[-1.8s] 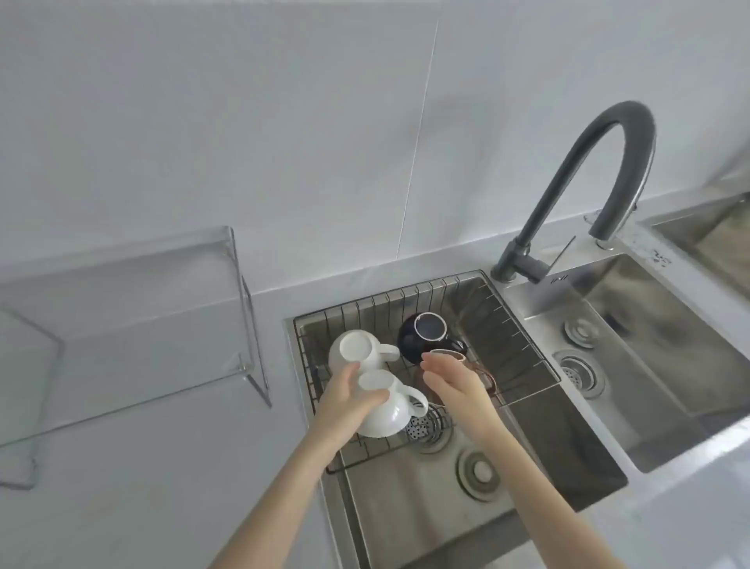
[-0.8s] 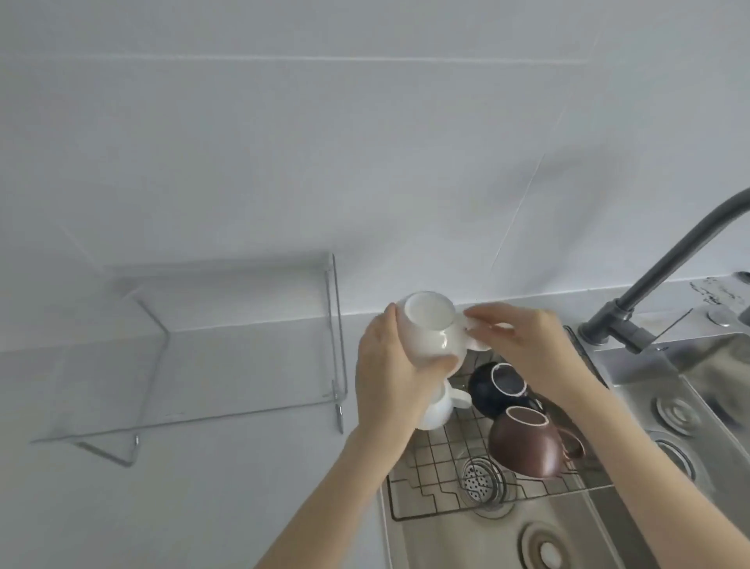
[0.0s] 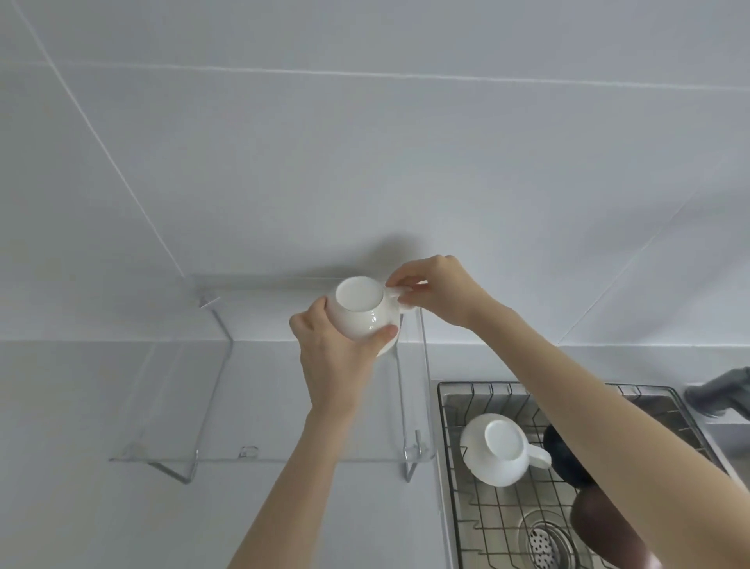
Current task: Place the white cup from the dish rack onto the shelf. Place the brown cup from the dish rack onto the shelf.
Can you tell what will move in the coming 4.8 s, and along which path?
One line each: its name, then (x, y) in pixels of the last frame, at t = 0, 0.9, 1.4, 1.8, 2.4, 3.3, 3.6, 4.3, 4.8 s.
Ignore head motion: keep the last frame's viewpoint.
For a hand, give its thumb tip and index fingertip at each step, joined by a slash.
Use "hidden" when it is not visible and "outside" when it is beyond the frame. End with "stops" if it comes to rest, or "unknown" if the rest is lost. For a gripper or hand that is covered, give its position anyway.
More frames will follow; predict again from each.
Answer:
white ceramic cup: (495, 449) (495, 449) (501, 446) (517, 439) (386, 374) (366, 396) stops
brown ceramic cup: (609, 526) (609, 526) (609, 526) (609, 526) (609, 526) (609, 526) (609, 526) (609, 526) (631, 521)
left hand: (397, 328)/(331, 294) (533, 431)/(525, 398) (518, 472)/(490, 422) (530, 460)/(505, 410) (416, 399)/(382, 329) (487, 417)/(462, 341) (587, 473)/(566, 426) (606, 482)/(567, 453) (661, 560)/(628, 512)
right hand: (413, 297)/(390, 291) (553, 385)/(538, 370) (541, 459)/(532, 450) (550, 446)/(547, 431) (425, 401)/(427, 390) (548, 390)/(530, 372) (676, 461)/(657, 451) (661, 492)/(655, 500) (678, 518)/(674, 510)

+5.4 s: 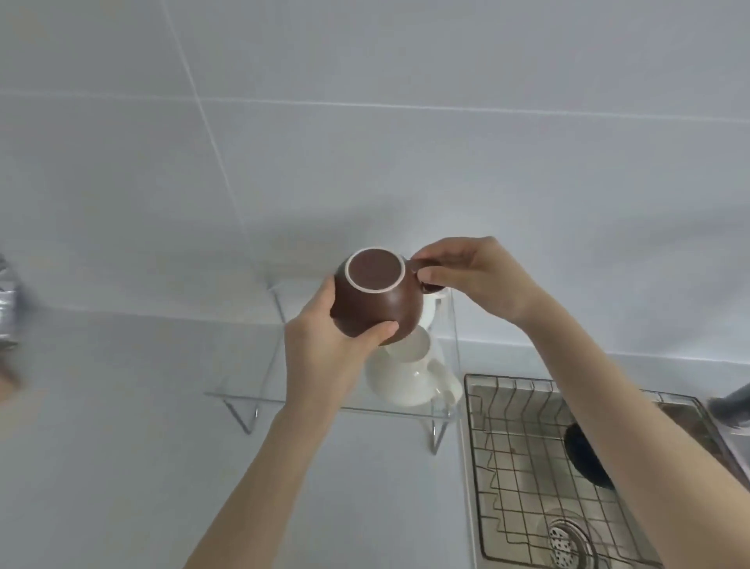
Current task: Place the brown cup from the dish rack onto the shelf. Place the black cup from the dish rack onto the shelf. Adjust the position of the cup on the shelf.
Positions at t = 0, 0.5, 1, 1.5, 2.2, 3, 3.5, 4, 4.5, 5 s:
brown ceramic cup: (377, 294) (302, 296) stops
black ceramic cup: (586, 454) (586, 454) (586, 454) (586, 454) (607, 457) (441, 295) (285, 340) (271, 357) stops
left hand: (398, 327)/(363, 280) (312, 316)/(284, 282) (315, 305)/(268, 269) (632, 465)/(623, 421) (633, 478)/(598, 426) (463, 330)/(422, 257) (288, 362)/(274, 312) (274, 377)/(258, 341) (305, 343)/(273, 285) (382, 335)/(401, 349)
right hand: (425, 279)/(413, 269) (332, 277)/(329, 284) (349, 272)/(331, 257) (693, 412)/(677, 394) (656, 480)/(649, 472) (490, 318)/(485, 313) (306, 352)/(308, 359) (289, 366)/(290, 367) (396, 343)/(386, 320) (489, 416)/(471, 388)

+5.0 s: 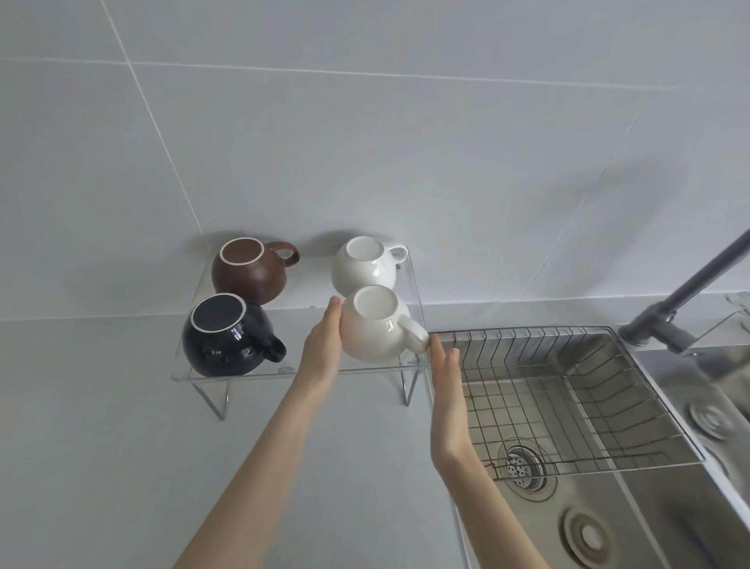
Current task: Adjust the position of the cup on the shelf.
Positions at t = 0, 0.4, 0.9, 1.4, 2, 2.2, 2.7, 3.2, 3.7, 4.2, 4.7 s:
left hand: (344, 293)/(362, 308) (339, 298)/(352, 313) (336, 321)/(349, 319) (315, 258)/(315, 262) (327, 252)/(342, 265) (321, 254)/(338, 264) (321, 253)/(338, 261) (219, 220)/(228, 231) (206, 235)/(217, 260) (198, 230)/(215, 257) (191, 239)/(218, 250)
right hand: (447, 350)/(429, 333) (449, 337)/(425, 322) (442, 323)/(423, 310) (448, 243)/(424, 237) (427, 252)/(405, 247) (430, 258)/(407, 253) (431, 261)/(406, 256) (319, 210)/(301, 222) (301, 222)/(277, 248) (305, 234)/(262, 250) (297, 243)/(277, 259)

